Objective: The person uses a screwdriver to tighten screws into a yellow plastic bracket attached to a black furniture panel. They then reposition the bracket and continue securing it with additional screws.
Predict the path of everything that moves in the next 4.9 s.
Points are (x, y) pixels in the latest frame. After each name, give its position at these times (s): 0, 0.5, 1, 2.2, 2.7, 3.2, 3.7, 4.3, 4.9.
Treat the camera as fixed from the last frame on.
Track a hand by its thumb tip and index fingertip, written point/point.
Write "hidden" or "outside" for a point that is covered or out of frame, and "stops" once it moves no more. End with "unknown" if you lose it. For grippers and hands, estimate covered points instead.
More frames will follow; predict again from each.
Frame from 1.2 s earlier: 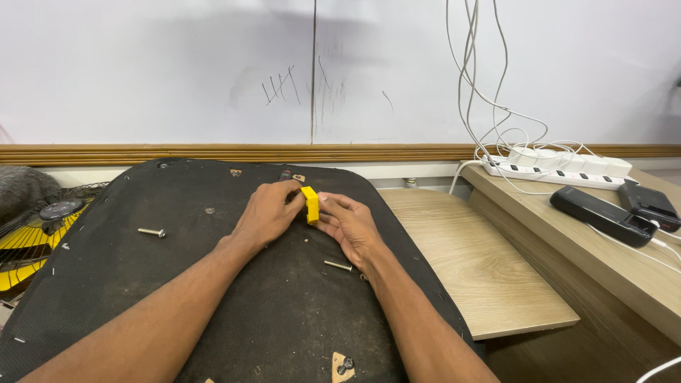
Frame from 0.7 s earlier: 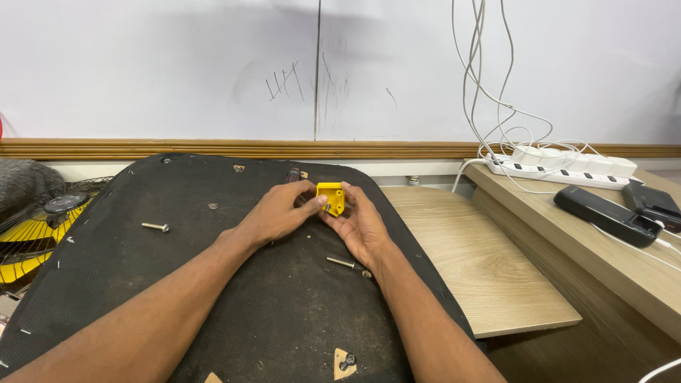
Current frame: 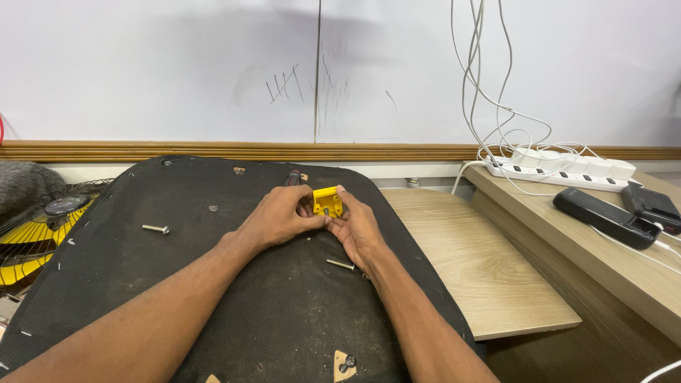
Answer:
yellow plastic bracket with screw: (328, 202) (328, 204) (331, 204) (323, 214) (342, 212) (343, 214) (331, 212) stops
left hand: (325, 221)/(314, 210) (328, 225)/(311, 217) (320, 217)/(319, 200) (295, 208)/(312, 196) (293, 207)/(310, 196) (293, 207)/(310, 197) (298, 207)/(309, 198) (300, 208)/(311, 209) (300, 206)/(309, 207)
right hand: (342, 187)/(326, 197) (343, 189)/(323, 197) (324, 211)/(336, 188) (310, 215)/(331, 202) (324, 214)/(336, 193) (324, 220)/(357, 207) (314, 216)/(340, 207) (311, 217)/(332, 204) (310, 216)/(327, 202)

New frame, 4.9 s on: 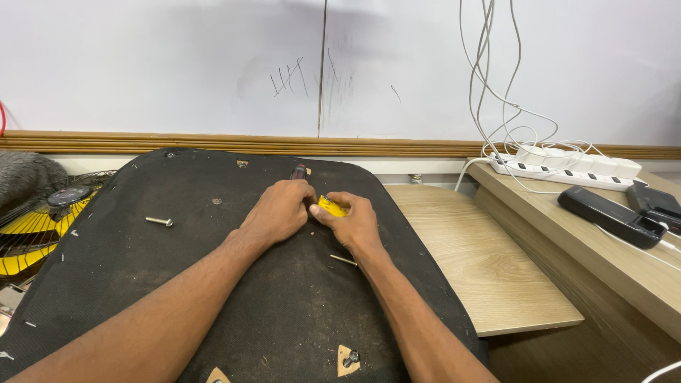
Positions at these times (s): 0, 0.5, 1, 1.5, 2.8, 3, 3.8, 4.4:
yellow plastic bracket with screw: (332, 206) (336, 204) (338, 203) (335, 201) (319, 193) (311, 183) (251, 165) (244, 158)
dark-handled screwdriver: (299, 172) (299, 172) (299, 172) (299, 172) (299, 172) (298, 178) (294, 201) (310, 174)
left hand: (302, 202)/(311, 202) (300, 203)/(311, 205) (297, 203)/(312, 203) (295, 207)/(310, 205) (303, 177)/(306, 172) (322, 195)/(312, 171) (238, 138)/(261, 155) (232, 139)/(246, 155)
right hand: (312, 212)/(329, 197) (316, 210)/(329, 192) (321, 204)/(331, 193) (321, 202)/(330, 184) (330, 176)/(318, 193) (330, 171)/(310, 188) (307, 207)/(304, 192) (319, 184)/(327, 187)

